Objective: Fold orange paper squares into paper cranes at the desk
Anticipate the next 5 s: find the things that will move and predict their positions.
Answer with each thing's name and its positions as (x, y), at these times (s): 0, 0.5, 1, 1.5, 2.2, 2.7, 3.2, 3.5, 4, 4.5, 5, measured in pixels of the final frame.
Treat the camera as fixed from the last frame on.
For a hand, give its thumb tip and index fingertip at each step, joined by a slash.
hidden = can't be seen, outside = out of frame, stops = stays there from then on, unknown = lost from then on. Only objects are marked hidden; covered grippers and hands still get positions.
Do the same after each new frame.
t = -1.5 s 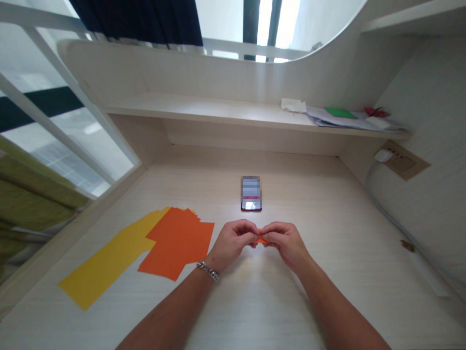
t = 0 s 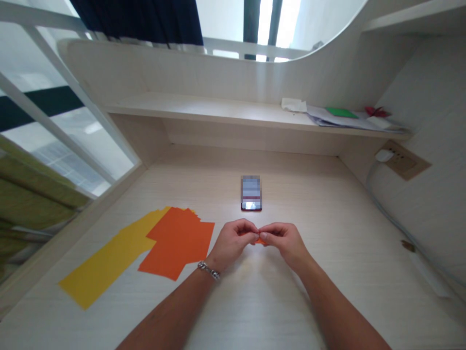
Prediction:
folded orange paper crane: (259, 239) (259, 238) (259, 238) (260, 238) (257, 220) (257, 229) (260, 237) stops
left hand: (258, 236)/(259, 235) (259, 234)/(259, 232) (261, 235)/(256, 230) (260, 237)/(256, 228) (254, 227)/(254, 223) (255, 229)/(255, 221) (259, 235)/(261, 234) (256, 237)/(260, 236) (260, 237)/(262, 235) (260, 235)/(261, 229) (259, 234)/(259, 233)
right hand: (261, 236)/(258, 232) (262, 236)/(261, 232) (260, 235)/(262, 230) (262, 235)/(266, 229) (263, 227)/(257, 221) (263, 228)/(260, 228) (261, 236)/(259, 233) (262, 238)/(260, 234) (263, 236)/(260, 233) (263, 234)/(260, 235) (263, 233)/(259, 237)

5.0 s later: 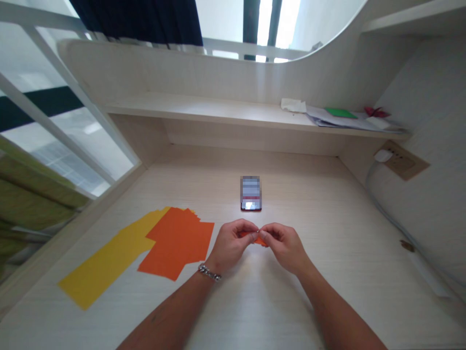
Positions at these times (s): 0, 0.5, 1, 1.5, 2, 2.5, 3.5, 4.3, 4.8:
folded orange paper crane: (259, 240) (259, 238) (257, 239) (258, 231) (260, 224) (258, 223) (259, 221) stops
left hand: (259, 234)/(259, 233) (258, 235)/(256, 230) (255, 235)/(258, 226) (258, 235)/(255, 219) (258, 230)/(253, 221) (258, 229)/(257, 227) stops
right hand: (263, 233)/(259, 238) (263, 234)/(261, 239) (263, 236)/(261, 240) (262, 229)/(259, 235) (263, 226)/(262, 224) stops

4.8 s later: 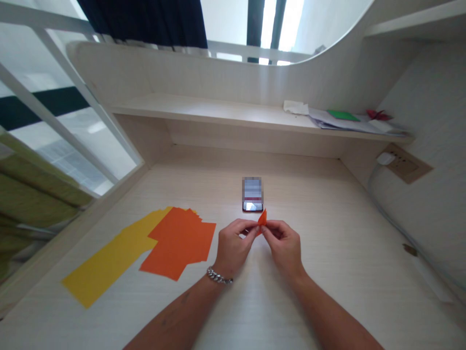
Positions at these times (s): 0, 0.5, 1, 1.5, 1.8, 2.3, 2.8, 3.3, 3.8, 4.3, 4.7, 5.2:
folded orange paper crane: (262, 220) (263, 219) (264, 221) (263, 222) (262, 226) (261, 228) (262, 234) (261, 239) (264, 241) (264, 244) (264, 245) (265, 248)
left hand: (259, 229)/(261, 226) (261, 231)/(266, 228) (263, 232)/(264, 228) (261, 230)/(263, 225) (260, 228)/(260, 227) (260, 230)/(257, 222) (263, 232)/(263, 229) (265, 234)/(265, 234) (269, 239)/(267, 237) (269, 239)/(269, 239) (270, 241)/(270, 239) (269, 242)/(270, 243)
right hand: (265, 228)/(264, 224) (264, 227)/(265, 222) (265, 226)/(266, 224) (265, 226)/(264, 224) (264, 227)/(264, 226) (263, 228)/(263, 226) (264, 227)/(264, 226) (264, 228)/(264, 228) (267, 228)/(268, 228) (264, 235)/(264, 231) (263, 237)/(265, 234) (264, 233)/(267, 236)

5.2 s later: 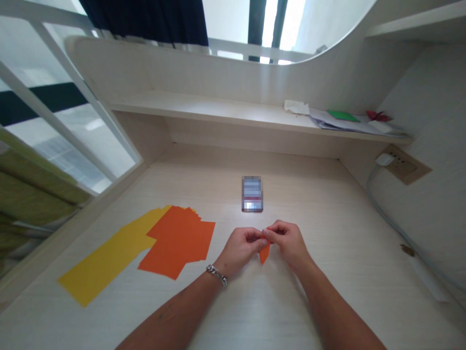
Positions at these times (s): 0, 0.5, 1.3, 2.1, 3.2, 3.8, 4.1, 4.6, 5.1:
folded orange paper crane: (264, 248) (260, 239) (254, 226) (261, 228) stops
left hand: (269, 241)/(270, 242) (263, 233)/(263, 236) (255, 224)/(255, 223) (261, 230)/(258, 226) (261, 233)/(257, 227) (260, 236)/(259, 235) (259, 236)/(261, 235) (261, 234)/(257, 231) (262, 234)/(257, 231)
right hand: (263, 233)/(266, 235) (263, 226)/(260, 233) (253, 237)/(256, 236) (263, 229)/(268, 221) (263, 234)/(263, 229) (265, 235)/(264, 231) (263, 236)/(264, 232) (262, 234)/(265, 230) (261, 234)/(266, 229)

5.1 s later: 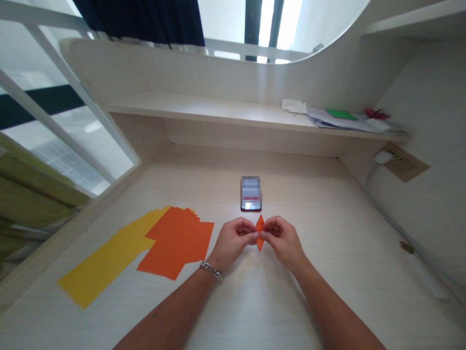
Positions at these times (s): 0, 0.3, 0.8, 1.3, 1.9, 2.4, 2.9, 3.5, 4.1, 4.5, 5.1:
folded orange paper crane: (260, 231) (257, 226) (253, 231) (255, 230) (259, 222) (260, 227) (258, 241) (258, 239) (256, 238) (257, 237) (259, 233)
right hand: (259, 234)/(265, 228) (257, 236)/(263, 225) (254, 242)/(260, 229) (257, 233)/(259, 231) (261, 230)/(258, 227) (261, 228)/(258, 228) (261, 236)/(261, 231) (260, 234)/(263, 232) (259, 233)/(261, 231) (260, 232)/(263, 231) (262, 229)/(260, 230)

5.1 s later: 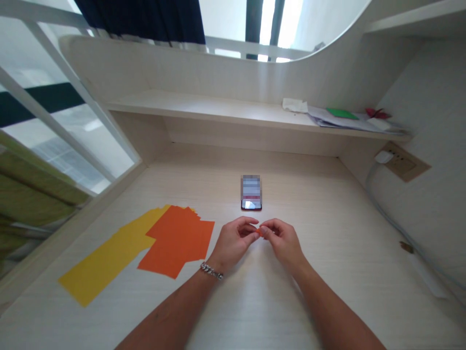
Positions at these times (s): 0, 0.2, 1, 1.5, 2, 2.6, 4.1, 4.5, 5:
folded orange paper crane: (259, 232) (260, 231) (256, 221) (258, 220) (259, 220) (259, 221) (260, 232) (261, 236) (262, 231)
right hand: (262, 228)/(260, 229) (265, 224)/(263, 225) (259, 230)/(260, 226) (260, 231)/(261, 226) (260, 233)/(260, 228) (261, 230)/(261, 226) (263, 228)/(266, 221) (262, 227)/(263, 225) (261, 227)/(261, 223)

